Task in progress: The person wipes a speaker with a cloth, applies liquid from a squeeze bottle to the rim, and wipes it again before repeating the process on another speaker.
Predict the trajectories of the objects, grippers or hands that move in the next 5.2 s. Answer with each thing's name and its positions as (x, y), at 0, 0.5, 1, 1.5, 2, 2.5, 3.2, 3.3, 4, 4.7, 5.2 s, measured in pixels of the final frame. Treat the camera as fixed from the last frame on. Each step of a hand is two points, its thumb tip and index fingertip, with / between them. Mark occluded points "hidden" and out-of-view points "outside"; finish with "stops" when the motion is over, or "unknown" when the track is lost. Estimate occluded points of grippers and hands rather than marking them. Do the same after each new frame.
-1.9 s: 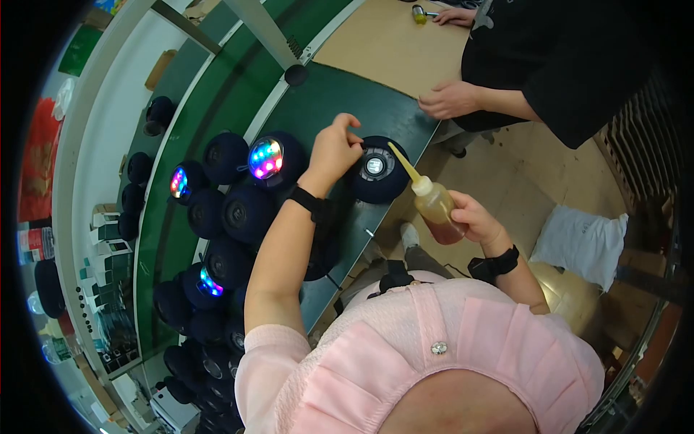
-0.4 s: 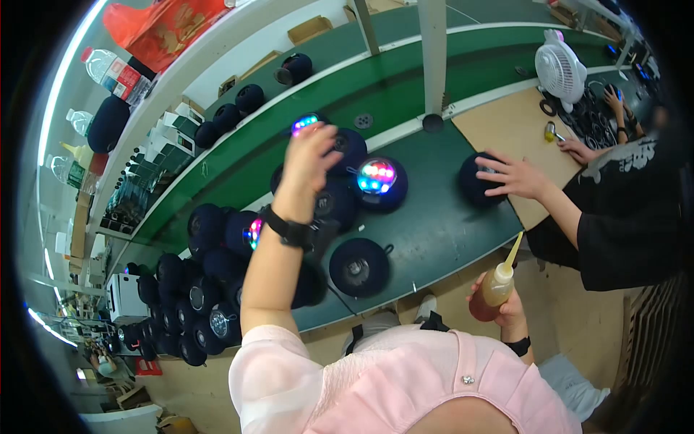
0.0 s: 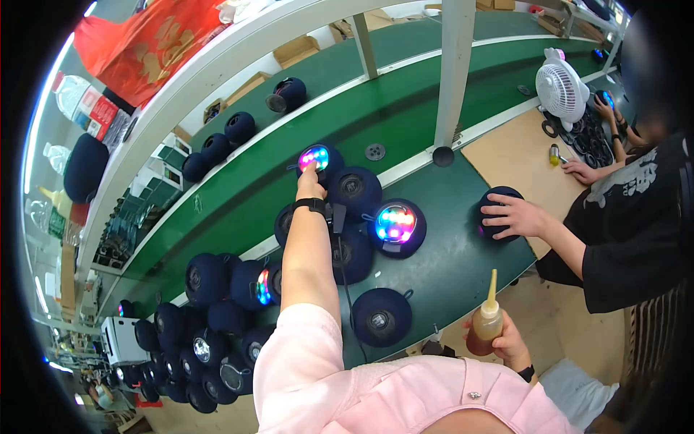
squeeze bottle of amber liquid: (485, 327) (481, 320) (520, 320) (525, 315) (513, 303) (516, 289) (509, 289) (509, 289) (509, 298) (505, 295) (500, 291)
round navy speaker with LED lights: (320, 164) (318, 147) (430, 274) (455, 292) (463, 300) (459, 296) (457, 295) stops
left hand: (315, 161)/(314, 168) (308, 153)/(303, 155) (415, 290)/(386, 246) (451, 329)/(469, 321) (450, 296)/(449, 287) (446, 281)/(449, 268) (442, 268)/(436, 256) (441, 267)/(435, 255) (441, 267)/(433, 255) (438, 287)/(423, 283) (442, 294)/(425, 288)
right hand: (495, 346)/(481, 310) (493, 348)/(491, 297) (544, 312)/(513, 297) (542, 327)/(528, 304) (534, 308)/(516, 292) (532, 297)/(526, 279) (518, 291)/(519, 281) (518, 291)/(518, 280) (508, 305)/(534, 283) (512, 299)/(525, 281) (512, 292)/(507, 282)

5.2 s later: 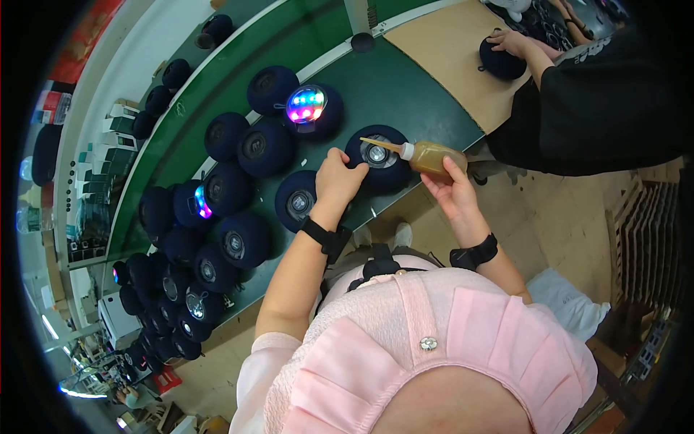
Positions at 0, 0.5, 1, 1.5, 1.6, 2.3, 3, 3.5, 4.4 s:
squeeze bottle of amber liquid: (434, 159) (434, 161) (428, 158) (425, 161) (426, 161) (428, 161) (425, 160) (416, 160) (420, 167)
round navy speaker with LED lights: (378, 158) (375, 166) (373, 165) (373, 162) (374, 160) (370, 161) (368, 168) (367, 167) (367, 158)
left hand: (362, 166)/(343, 162) (344, 162)/(333, 146) (342, 163)/(326, 150) (343, 155)/(328, 143) (343, 153)/(330, 140) (361, 168)/(338, 161) (332, 163)/(317, 151) (332, 162)/(318, 151) (356, 164)/(336, 165)
right hand: (446, 157)/(443, 151) (447, 160)/(444, 153) (434, 159)/(449, 142) (425, 168)/(453, 139) (425, 168)/(453, 139) (439, 159)/(436, 153) (431, 162)/(446, 145) (416, 168)/(443, 137) (433, 164)/(425, 160)

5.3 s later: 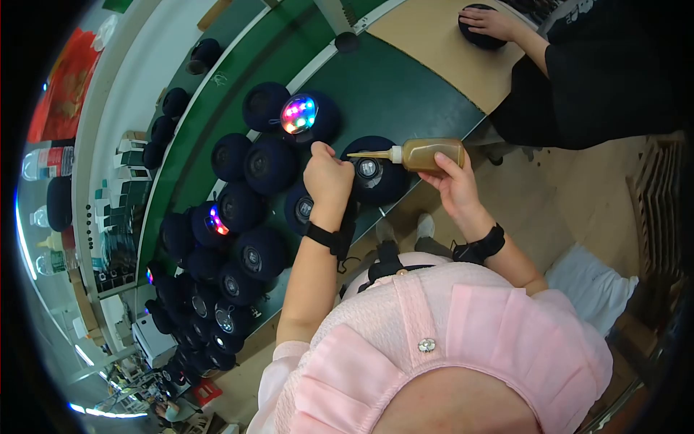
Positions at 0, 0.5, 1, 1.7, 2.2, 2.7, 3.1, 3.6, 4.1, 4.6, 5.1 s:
squeeze bottle of amber liquid: (429, 155) (423, 152) (418, 159) (423, 171) (450, 162) (411, 178) (391, 187) (367, 172) (358, 176) (368, 173) (357, 179)
round navy speaker with LED lights: (375, 170) (374, 169) (372, 169) (370, 170) (410, 89) (476, 32) stops
round navy speaker with LED lights: (309, 207) (309, 207) (309, 207) (309, 207) (309, 207) (310, 212) (308, 211) (314, 208) (323, 199) stops
left hand: (338, 163)/(328, 156) (336, 163)/(322, 157) (337, 164)/(322, 156) (362, 213)/(347, 193) (406, 132)/(395, 111) (295, 196)/(298, 186) (292, 199)/(292, 190) (285, 198)/(273, 188) (293, 194)/(280, 185) (293, 194)/(280, 184) (299, 201)/(283, 203)
right hand: (439, 154)/(443, 141) (423, 160)/(447, 129) (417, 169)/(445, 132) (440, 162)/(423, 165) (464, 156)/(438, 157) (427, 166)/(404, 171) (407, 173)/(385, 180) (370, 170)/(377, 150) (358, 183)/(379, 142) (369, 173)/(387, 145) (358, 182)/(374, 146)

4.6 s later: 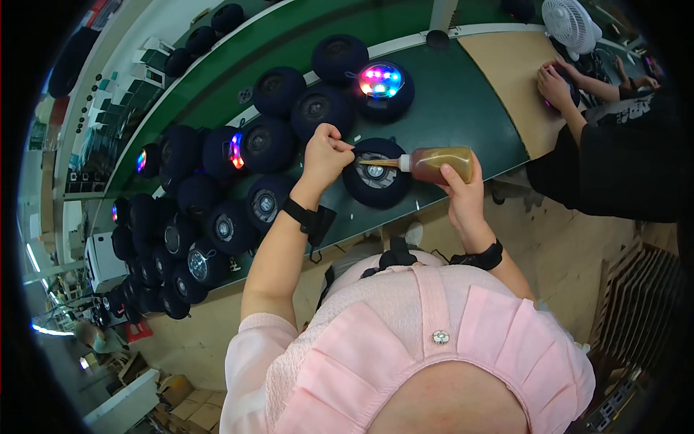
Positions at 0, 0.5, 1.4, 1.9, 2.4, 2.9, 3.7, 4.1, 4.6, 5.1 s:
squeeze bottle of amber liquid: (438, 165) (429, 166) (428, 168) (431, 163) (417, 165) (419, 164) (420, 155) (413, 155) (413, 156) (417, 162)
round navy speaker with LED lights: (376, 173) (379, 174) (377, 182) (370, 173) (367, 174) (367, 168) (365, 163) stops
left hand: (349, 153)/(339, 138) (354, 163)/(336, 158) (340, 174)/(332, 164) (353, 184)/(329, 176) (368, 196)/(332, 169) (362, 191)/(336, 157) (356, 184)/(334, 145) (348, 178)/(331, 147) (341, 171)/(326, 167) (344, 173)/(329, 165)
right hand: (444, 166)/(461, 148) (432, 169)/(453, 143) (422, 181)/(450, 141) (436, 165)/(449, 144) (414, 176)/(440, 135) (418, 172)/(442, 136) (422, 159)/(444, 131) (413, 160)/(437, 129) (411, 164)/(436, 129) (413, 175)/(437, 135)

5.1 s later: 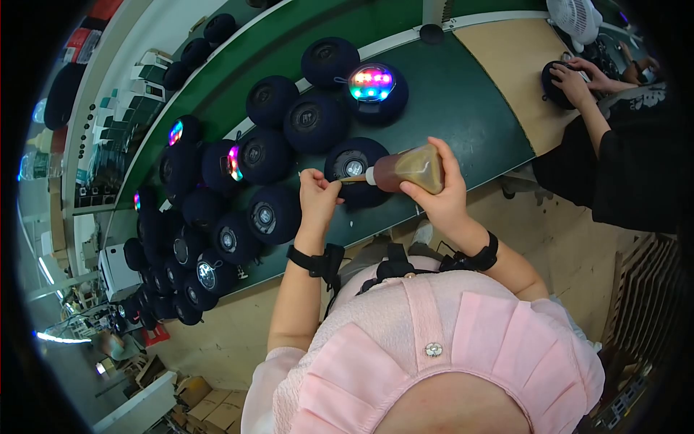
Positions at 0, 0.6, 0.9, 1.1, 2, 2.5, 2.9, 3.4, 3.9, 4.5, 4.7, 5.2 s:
squeeze bottle of amber liquid: (408, 171) (408, 182) (414, 186) (442, 183) (475, 191) (457, 203) (482, 211) (470, 191) (471, 180) (455, 170) (454, 172) (446, 171)
round navy speaker with LED lights: (358, 173) (359, 172) (376, 164) (410, 150) (471, 119) stops
round navy speaker with LED lights: (376, 92) (376, 92) (376, 92) (376, 92) (406, 143) (394, 171) (394, 171) (386, 174) stops
left hand: (338, 183)/(323, 175) (353, 202)/(325, 167) (367, 194)/(340, 159) (402, 179)/(376, 140) (405, 168)/(389, 117) (390, 163)/(401, 126) (253, 218)/(256, 226) (364, 166)/(361, 155) (369, 146)/(367, 136) (363, 156)/(350, 143) (364, 155)/(352, 142) (368, 157)/(348, 150)
right hand: (404, 185)/(428, 141) (426, 170)/(410, 175) (430, 173)/(404, 185) (460, 171)/(430, 177) (495, 185)/(468, 181) (476, 191)/(445, 194) (494, 198)/(461, 200) (492, 186)/(467, 179) (491, 180)/(480, 168) (456, 175)/(488, 151) (455, 176)/(488, 151) (447, 177)/(477, 150)

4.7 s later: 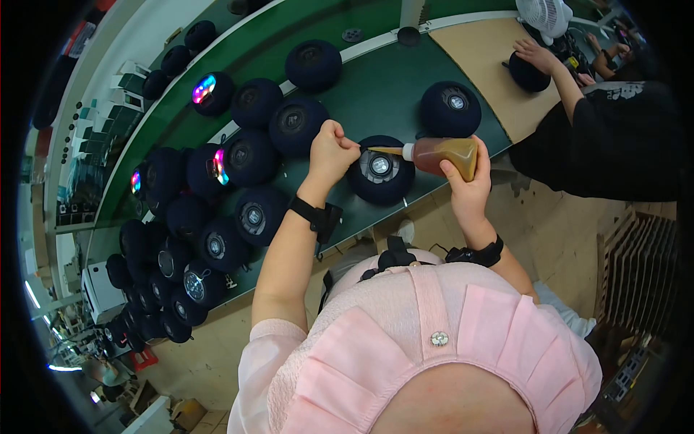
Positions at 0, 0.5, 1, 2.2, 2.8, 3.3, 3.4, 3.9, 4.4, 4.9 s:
squeeze bottle of amber liquid: (442, 157) (435, 157) (433, 157) (426, 157) (421, 156) (413, 158) (417, 157) (424, 154) (411, 156) (426, 156)
round navy speaker with LED lights: (381, 170) (378, 168) (377, 167) (369, 165) (368, 169) (366, 168) (365, 167) (361, 161) (361, 160) (361, 178)
left hand: (353, 150)/(341, 137) (358, 150)/(339, 144) (356, 173)/(343, 169) (345, 173)/(332, 172) (334, 174)/(321, 167) (331, 169)/(319, 163) (329, 167)/(318, 160) (337, 168)/(320, 172) (341, 170)/(328, 172) (325, 173)/(316, 167)
right hand: (444, 161)/(471, 137) (436, 162)/(461, 137) (434, 162)/(457, 133) (433, 155)/(445, 139) (427, 156)/(441, 136) (414, 166)/(437, 133) (417, 163)/(441, 133) (435, 149)/(429, 144) (430, 148)/(412, 149) (436, 152)/(437, 139)

